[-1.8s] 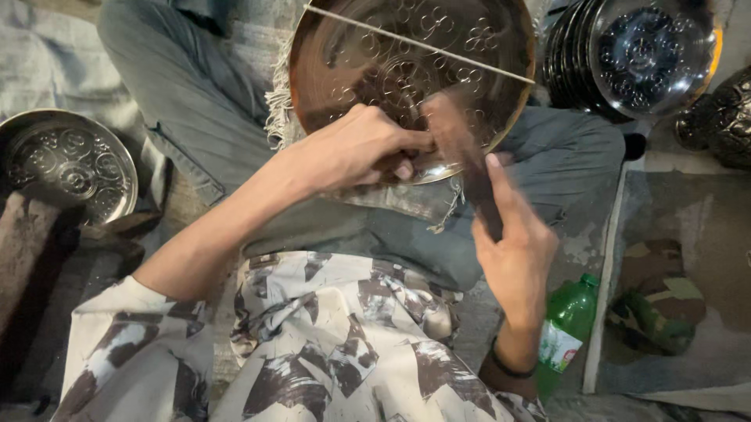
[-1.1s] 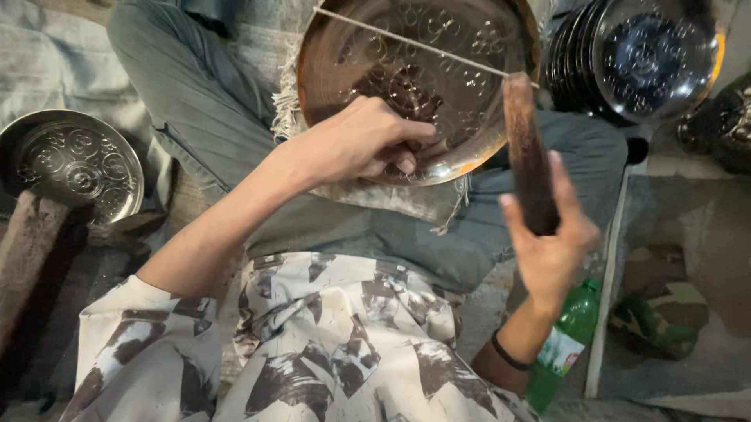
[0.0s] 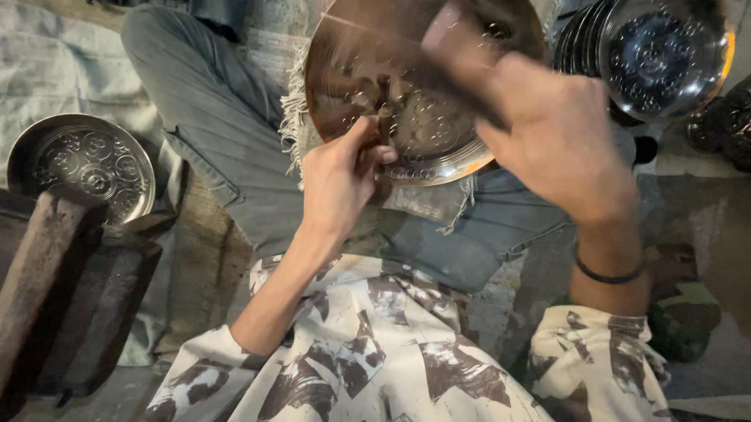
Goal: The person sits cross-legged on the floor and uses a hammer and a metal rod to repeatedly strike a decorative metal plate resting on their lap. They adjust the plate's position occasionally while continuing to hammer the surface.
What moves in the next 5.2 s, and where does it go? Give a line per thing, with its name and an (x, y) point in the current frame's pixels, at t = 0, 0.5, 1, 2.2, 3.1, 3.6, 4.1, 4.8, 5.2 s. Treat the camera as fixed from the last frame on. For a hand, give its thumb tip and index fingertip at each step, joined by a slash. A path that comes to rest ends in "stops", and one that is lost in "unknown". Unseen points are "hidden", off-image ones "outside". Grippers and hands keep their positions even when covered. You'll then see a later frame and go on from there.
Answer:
wooden mallet stick: (467, 68) (446, 116) (468, 156) (428, 114) (513, 104) (616, 125) (481, 167) (520, 185) (537, 169)
small metal punch rod: (374, 127) (407, 126) (429, 150) (407, 134) (391, 116) (418, 131) (431, 144) (424, 167) (429, 156)
left hand: (373, 151)/(379, 131) (382, 157)/(409, 133) (387, 169)/(433, 153) (385, 157)/(411, 131) (392, 143)/(396, 111) (380, 154)/(424, 120) (387, 170)/(435, 142) (383, 175)/(419, 168) (383, 169)/(430, 148)
right hand: (490, 133)/(433, 66) (481, 163)/(488, 92) (477, 199)/(527, 149) (471, 162)/(480, 90) (503, 164)/(551, 92) (537, 184)/(656, 155) (473, 217)/(523, 167) (457, 236)/(497, 195) (491, 216)/(571, 176)

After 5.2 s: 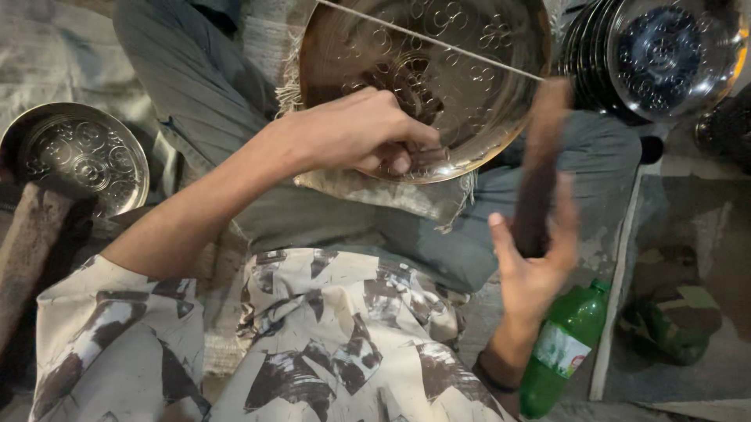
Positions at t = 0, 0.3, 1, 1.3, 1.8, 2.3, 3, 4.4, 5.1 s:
wooden mallet stick: (540, 168) (474, 169) (445, 106) (473, 70) (514, 156) (529, 172) (622, 171) (415, 102) (536, 102)
small metal punch rod: (429, 152) (427, 150) (399, 118) (384, 116) (418, 129) (428, 156) (429, 150) (366, 116) (249, 69)
left hand: (382, 165)/(432, 144) (383, 168)/(435, 146) (384, 145)/(404, 113) (362, 146)/(388, 104) (376, 158)/(419, 126) (386, 168)/(415, 152) (377, 161)/(425, 141) (369, 134)/(371, 114) (292, 84)/(276, 62)
right hand: (492, 215)/(574, 176) (471, 215)/(523, 178) (495, 154)/(489, 95) (494, 151)/(464, 86) (475, 198)/(506, 128) (454, 228)/(490, 183) (522, 209)/(621, 187) (475, 153)/(453, 58) (491, 160)/(539, 136)

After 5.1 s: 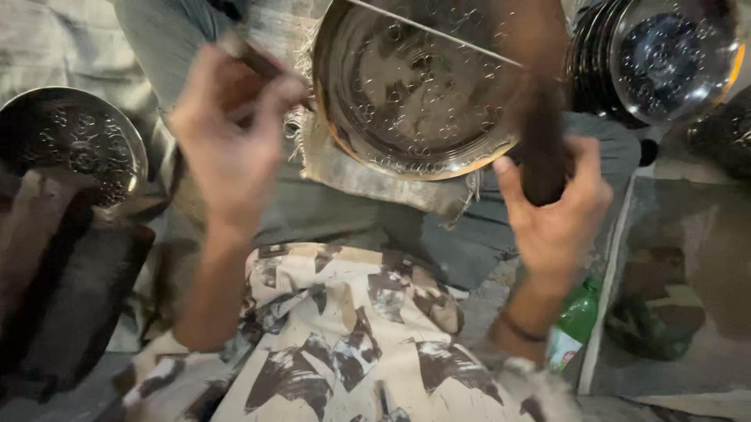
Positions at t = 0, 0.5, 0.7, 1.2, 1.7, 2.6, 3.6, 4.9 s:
wooden mallet stick: (540, 103) (647, 66) (627, 89) (663, 94) (504, 99) (544, 142) (578, 110) (492, 124)
small metal punch rod: (256, 61) (354, 73) (395, 78) (434, 128) (434, 130) (456, 161) (448, 139) (435, 131)
left hand: (298, 78)/(284, 54) outside (388, 102)/(399, 79) (416, 151)/(438, 120) (402, 154)/(435, 126) (431, 173)/(456, 154) (419, 170)/(448, 135) (423, 159)/(440, 130)
right hand: (493, 159)/(541, 137) (541, 117)/(619, 97) (534, 147)/(606, 128) (553, 153)/(606, 118) (512, 150)/(577, 89) (505, 181)/(568, 150) (518, 155)/(555, 116) (514, 162)/(549, 97)

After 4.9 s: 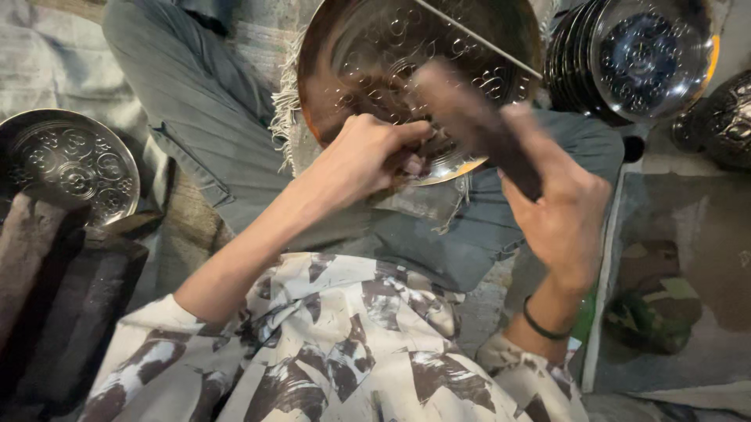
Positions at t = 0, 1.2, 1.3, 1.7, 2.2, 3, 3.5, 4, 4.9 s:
wooden mallet stick: (479, 127) (463, 138) (551, 115) (417, 107) (420, 108) (524, 155) (530, 158) (457, 129) (423, 106)
small metal punch rod: (424, 136) (427, 144) (424, 144) (392, 131) (378, 132) (435, 156) (432, 148) (424, 141) (388, 131)
left hand: (414, 164)/(429, 135) (392, 168)/(429, 143) (389, 168)/(424, 142) (379, 157)/(398, 127) (380, 156)/(392, 130) (388, 172)/(436, 151) (390, 174)/(429, 145) (385, 172)/(424, 139) (379, 156)/(394, 133)
right hand: (503, 163)/(533, 99) (498, 172)/(534, 138) (501, 161)/(531, 125) (470, 152)/(454, 75) (484, 146)/(452, 76) (485, 209)/(542, 162) (496, 201)/(558, 156) (479, 174)/(500, 120) (477, 139)/(474, 74)

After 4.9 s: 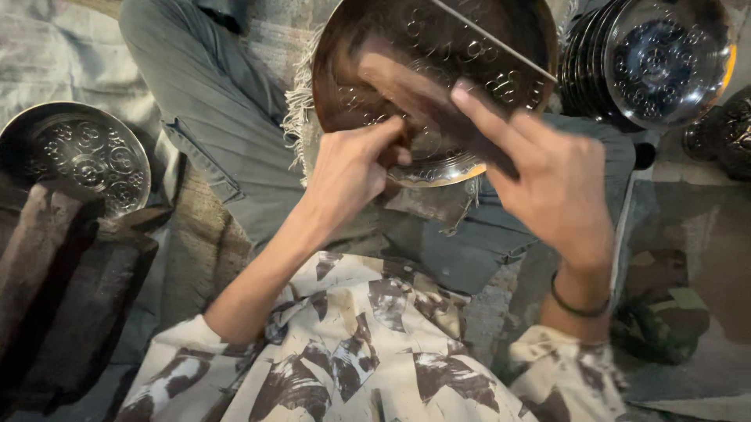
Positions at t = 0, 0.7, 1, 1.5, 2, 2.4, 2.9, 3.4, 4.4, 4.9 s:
wooden mallet stick: (434, 108) (473, 167) (496, 168) (525, 176) (577, 166) (476, 145) (421, 110) (428, 73) (636, 86) (647, 140)
small metal punch rod: (398, 132) (429, 142) (428, 157) (429, 143) (434, 153) (429, 142) (391, 127) (368, 122) (375, 128) (440, 136)
left hand: (387, 156)/(403, 135) (403, 167)/(439, 140) (399, 177)/(433, 156) (399, 168)/(433, 148) (391, 170)/(441, 148) (394, 165)/(422, 143) (383, 147)/(393, 116) (368, 146)/(367, 130) (377, 141)/(380, 111) (433, 157)/(446, 126)
right hand: (487, 143)/(487, 77) (484, 214)/(518, 165) (482, 215)/(536, 169) (485, 226)/(544, 178) (490, 208)/(563, 179) (494, 185)/(529, 134) (479, 154)/(459, 76) (488, 132)/(442, 64) (527, 127)/(615, 116) (570, 160)/(640, 126)

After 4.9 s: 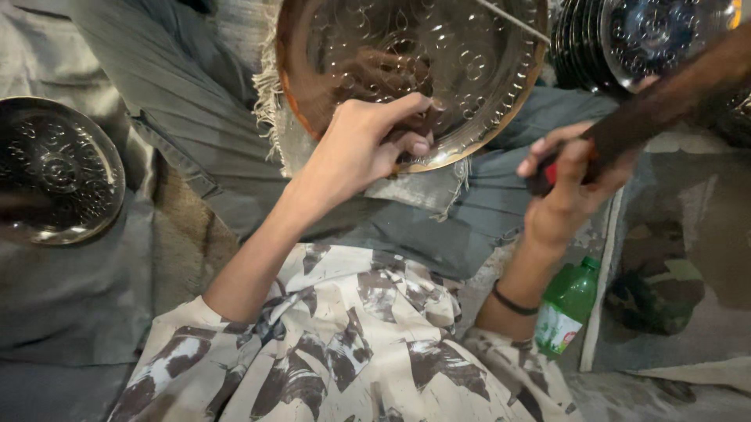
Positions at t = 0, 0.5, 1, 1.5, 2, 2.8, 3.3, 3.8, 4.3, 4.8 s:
wooden mallet stick: (645, 111) (666, 78) (587, 108) (578, 130) (585, 87) (448, 94) (540, 129) (599, 143) (617, 145) (590, 92)
small metal punch rod: (428, 116) (430, 115) (444, 132) (441, 129) (433, 129) (399, 114) (438, 130) (368, 127) (420, 134) (443, 126)
left hand: (422, 139)/(435, 105) (417, 141)/(430, 110) (410, 155)/(446, 127) (405, 148)/(441, 122) (416, 151)/(429, 127) (387, 137)/(405, 107) (400, 158)/(436, 130) (369, 149)/(384, 121) (405, 153)/(426, 120) (398, 152)/(442, 119)
right hand: (565, 136)/(638, 96) (584, 116)/(689, 69) (520, 165)/(557, 117) (515, 173)/(577, 146) (508, 147)/(540, 111) (509, 134)/(495, 65) (503, 170)/(548, 118) (534, 181)/(582, 161) (543, 190)/(613, 170) (521, 145)/(637, 114)

